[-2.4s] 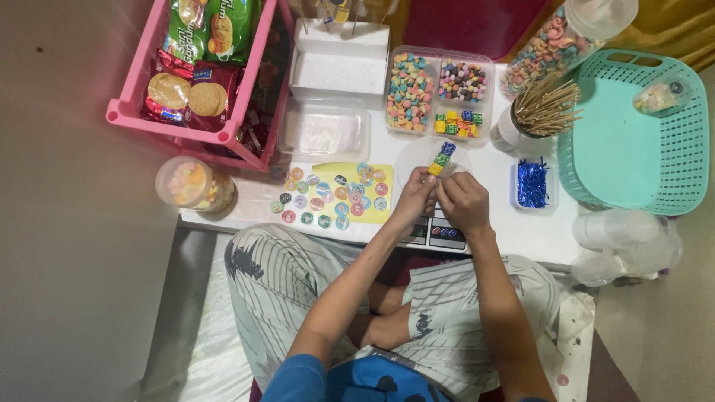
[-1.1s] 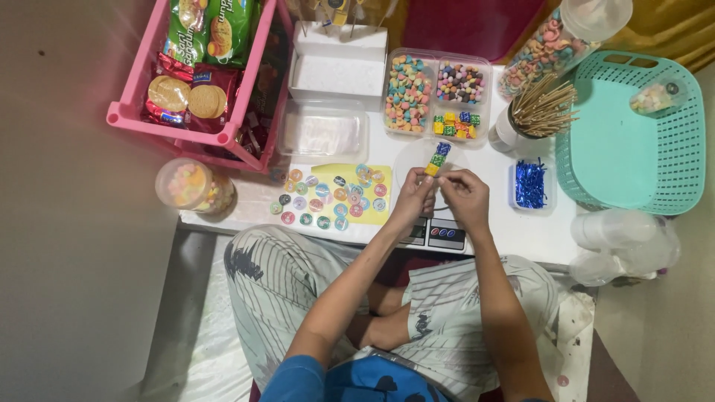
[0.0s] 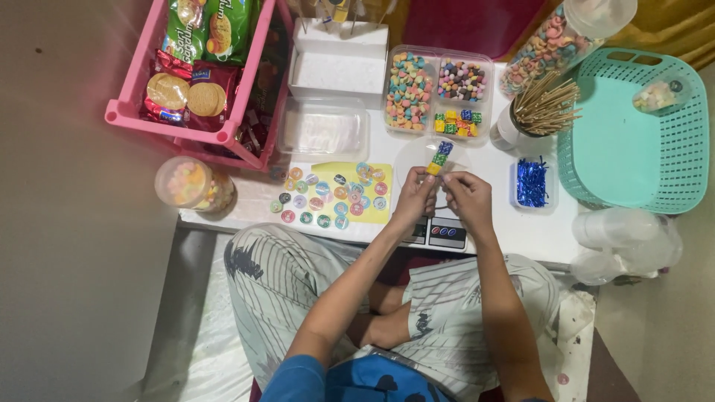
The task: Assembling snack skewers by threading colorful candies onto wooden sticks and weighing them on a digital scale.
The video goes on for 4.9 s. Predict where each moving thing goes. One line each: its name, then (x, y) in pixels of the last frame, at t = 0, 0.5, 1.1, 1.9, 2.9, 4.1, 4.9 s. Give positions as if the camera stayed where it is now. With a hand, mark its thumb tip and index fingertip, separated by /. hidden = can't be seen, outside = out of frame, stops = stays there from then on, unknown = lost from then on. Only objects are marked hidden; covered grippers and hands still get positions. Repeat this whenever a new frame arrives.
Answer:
candy skewer in clear plastic wrapper: (435, 169) (441, 173) (435, 170) (436, 171) (443, 181) (432, 197) (445, 182)
right hand: (447, 177)/(442, 179) (445, 181)/(449, 183) (442, 177)/(443, 178) (441, 179)/(443, 179) (464, 166)/(459, 168) (437, 182)/(442, 171) (451, 180)/(457, 168)

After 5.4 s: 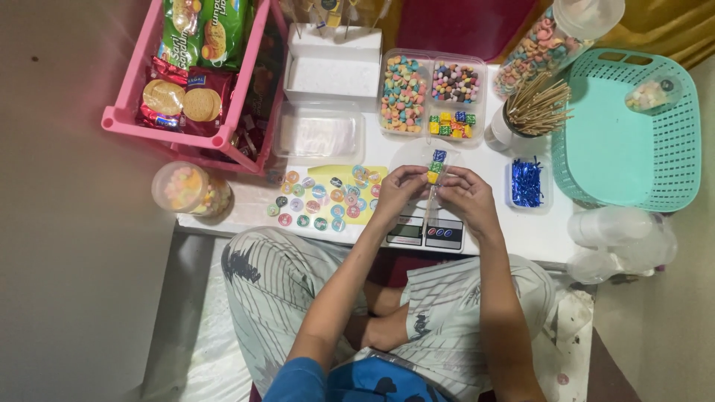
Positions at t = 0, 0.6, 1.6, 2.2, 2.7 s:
left hand: (427, 179)/(426, 171) (429, 179)/(426, 171) (411, 174)/(409, 165) stops

